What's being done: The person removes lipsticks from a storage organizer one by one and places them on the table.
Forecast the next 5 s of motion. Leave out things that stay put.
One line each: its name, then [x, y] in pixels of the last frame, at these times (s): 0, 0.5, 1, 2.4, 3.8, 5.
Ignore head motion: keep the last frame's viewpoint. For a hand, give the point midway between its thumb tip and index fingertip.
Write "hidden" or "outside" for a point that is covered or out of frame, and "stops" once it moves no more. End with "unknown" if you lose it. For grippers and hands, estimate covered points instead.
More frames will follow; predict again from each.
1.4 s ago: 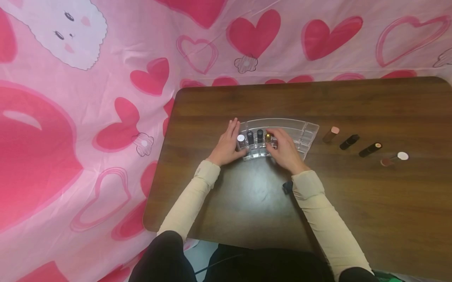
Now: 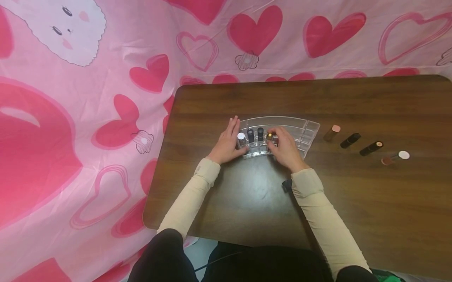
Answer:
gold lipstick: [269, 137] [270, 136] [270, 136] [272, 135] [275, 132] [284, 134]
right hand: [269, 137] [269, 137] [270, 136] [271, 134] [275, 132] [283, 134]

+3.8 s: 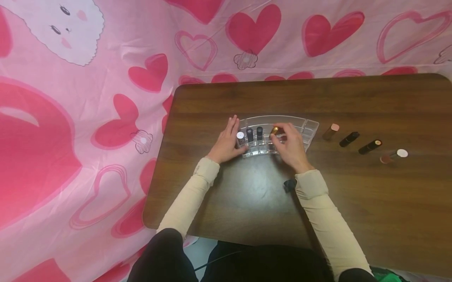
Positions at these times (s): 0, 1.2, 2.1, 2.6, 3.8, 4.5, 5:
gold lipstick: [275, 132] [283, 133] [295, 134] [304, 135] [324, 140] [329, 144] [329, 147]
right hand: [274, 131] [282, 133] [294, 135] [303, 136] [323, 139] [329, 142] [330, 146]

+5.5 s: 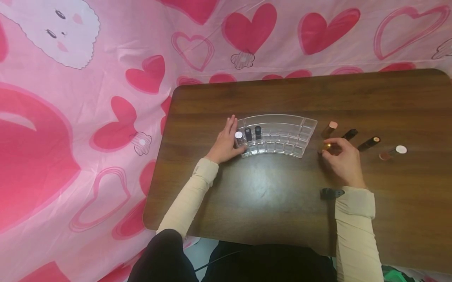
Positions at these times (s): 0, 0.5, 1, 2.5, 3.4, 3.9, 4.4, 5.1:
right hand: [327, 146] [326, 148] [325, 147] [325, 142] [301, 133] [262, 129] [257, 131] [257, 131]

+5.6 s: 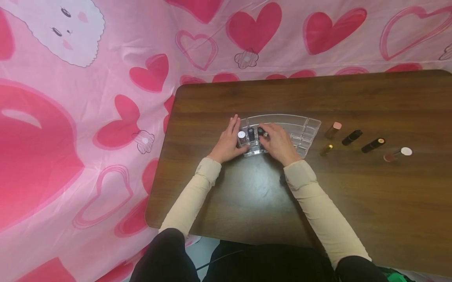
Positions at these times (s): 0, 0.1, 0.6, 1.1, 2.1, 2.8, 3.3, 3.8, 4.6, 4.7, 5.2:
black lipstick with silver band: [261, 132] [261, 132] [261, 132] [262, 132] [265, 131] [269, 129] [272, 130] [274, 131] [279, 132] [280, 132] [285, 132]
right hand: [260, 131] [260, 131] [260, 132] [261, 133] [264, 130] [268, 128] [272, 132] [274, 133] [278, 133] [279, 134] [284, 134]

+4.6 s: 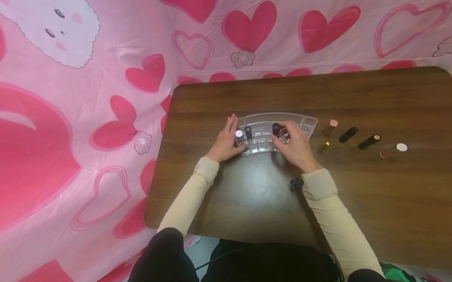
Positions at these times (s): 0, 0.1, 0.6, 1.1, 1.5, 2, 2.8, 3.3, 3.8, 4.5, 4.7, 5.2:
black lipstick with silver band: [276, 130] [277, 130] [282, 131] [290, 132] [299, 133] [312, 133] [336, 133] [348, 136] [354, 139] [350, 148] [350, 150] [348, 151]
right hand: [275, 132] [276, 132] [281, 133] [290, 134] [298, 134] [313, 133] [337, 133] [348, 135] [355, 139] [352, 147] [350, 149] [349, 151]

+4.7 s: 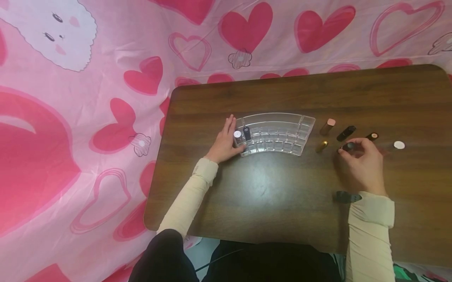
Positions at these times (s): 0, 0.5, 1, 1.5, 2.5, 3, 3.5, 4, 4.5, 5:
right hand: [348, 147] [347, 149] [346, 149] [346, 149] [346, 147] [353, 142] [347, 133] [303, 132] [271, 135] [253, 133]

